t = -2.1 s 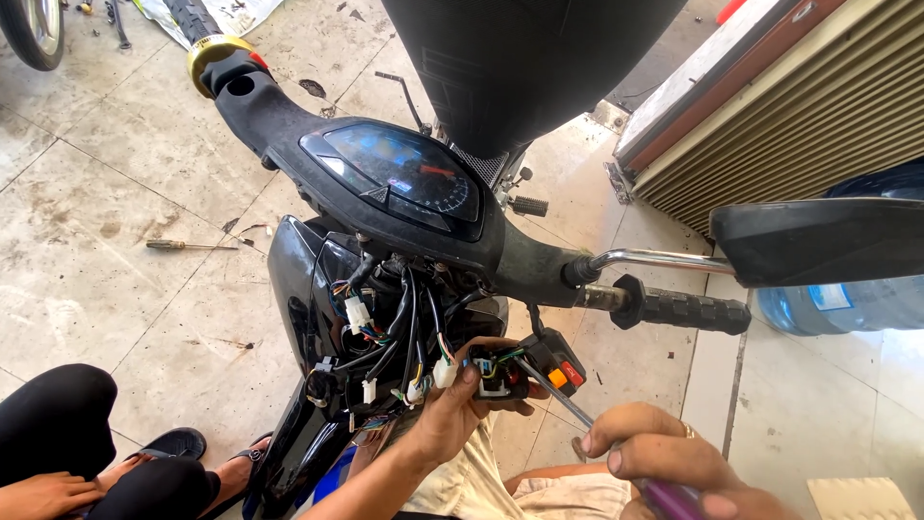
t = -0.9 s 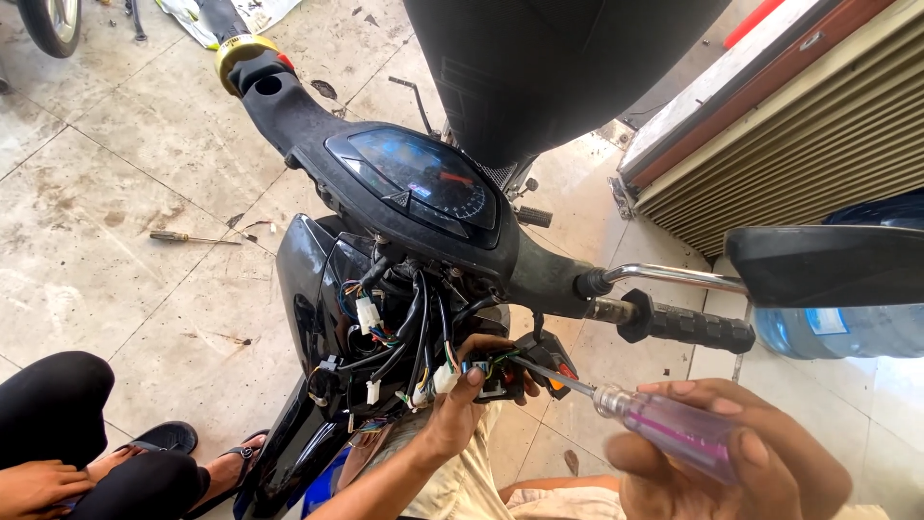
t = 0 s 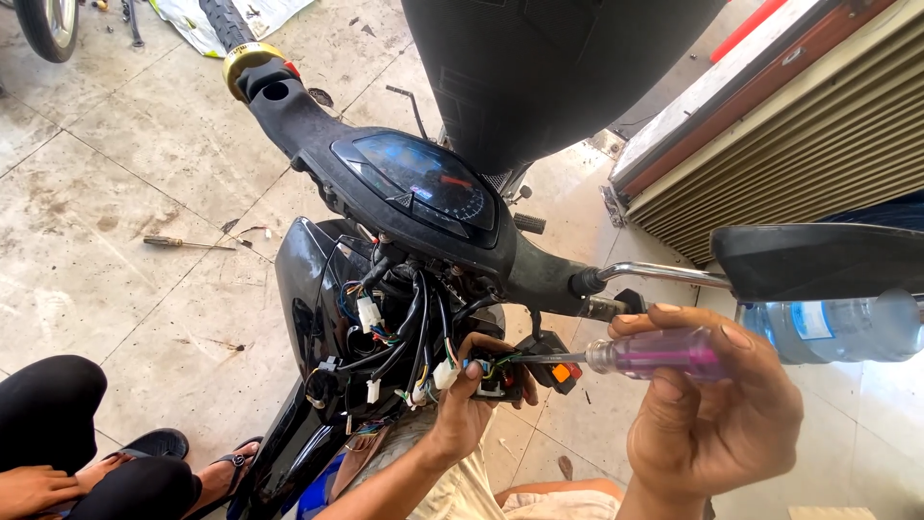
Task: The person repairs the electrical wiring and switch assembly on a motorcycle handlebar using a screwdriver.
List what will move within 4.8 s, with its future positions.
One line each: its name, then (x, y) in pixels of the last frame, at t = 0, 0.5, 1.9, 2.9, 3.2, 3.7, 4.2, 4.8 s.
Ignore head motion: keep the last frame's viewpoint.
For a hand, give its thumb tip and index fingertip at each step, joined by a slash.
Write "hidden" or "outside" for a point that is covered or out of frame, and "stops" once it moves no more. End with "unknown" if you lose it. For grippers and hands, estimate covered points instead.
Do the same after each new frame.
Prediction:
purple-handled screwdriver: (618, 357) (621, 363) (640, 410) (655, 360) (649, 351) (648, 365) (656, 375) (648, 368)
right hand: (673, 371)/(730, 335) (711, 364)/(739, 336) (767, 479)/(769, 396) (764, 380)/(760, 346) (731, 342)/(762, 327) (746, 372)/(767, 346) (744, 393)/(766, 359) (748, 376)/(761, 344)

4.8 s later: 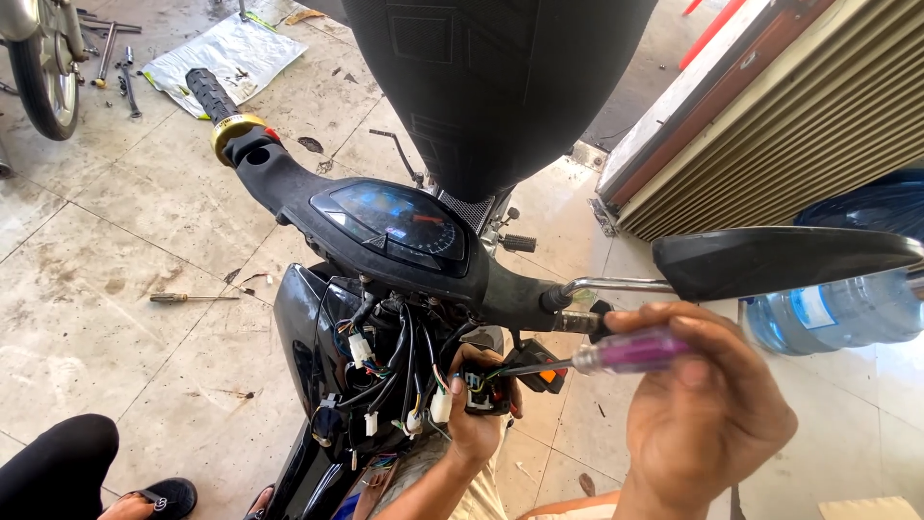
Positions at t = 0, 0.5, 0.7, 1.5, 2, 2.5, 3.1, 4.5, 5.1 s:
purple-handled screwdriver: (596, 358) (595, 356) (594, 352) (601, 361) (612, 371) (607, 365) (613, 370) (606, 407) (673, 388)
right hand: (678, 354)/(686, 325) (685, 362)/(681, 332) (664, 337)/(692, 322) (643, 349)/(687, 332) (701, 367)/(701, 339) (707, 374)/(694, 343) (721, 377)/(716, 343) (632, 449)/(658, 432) (603, 399)/(603, 395)

